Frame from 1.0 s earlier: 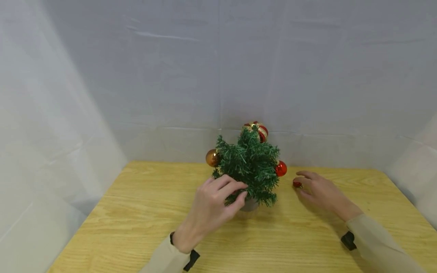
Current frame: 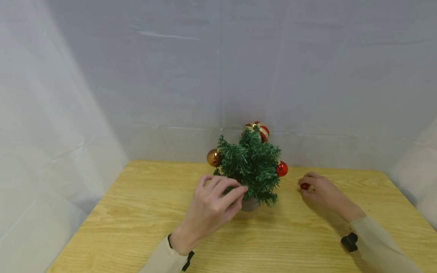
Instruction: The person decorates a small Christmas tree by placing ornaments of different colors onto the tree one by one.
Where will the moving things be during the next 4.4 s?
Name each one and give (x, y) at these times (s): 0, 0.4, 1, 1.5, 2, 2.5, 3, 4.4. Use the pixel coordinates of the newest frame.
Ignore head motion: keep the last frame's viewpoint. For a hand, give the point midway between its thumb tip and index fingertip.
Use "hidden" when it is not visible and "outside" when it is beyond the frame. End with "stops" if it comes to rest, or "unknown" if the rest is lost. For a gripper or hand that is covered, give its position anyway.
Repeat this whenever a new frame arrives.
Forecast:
small dark red ball ornament: (305, 185) (312, 185) (316, 186) (315, 188) (318, 188) (316, 187) (312, 184) (283, 183)
right hand: (291, 187) (299, 186) (303, 188) (306, 188) (310, 188) (309, 189) (307, 188) (279, 185)

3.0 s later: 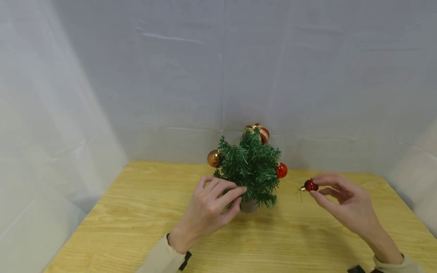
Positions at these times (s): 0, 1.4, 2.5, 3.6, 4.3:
small dark red ball ornament: (311, 186) (283, 184) (266, 192) (278, 203) hidden
right hand: (306, 190) (279, 186) (262, 193) (253, 199) unknown

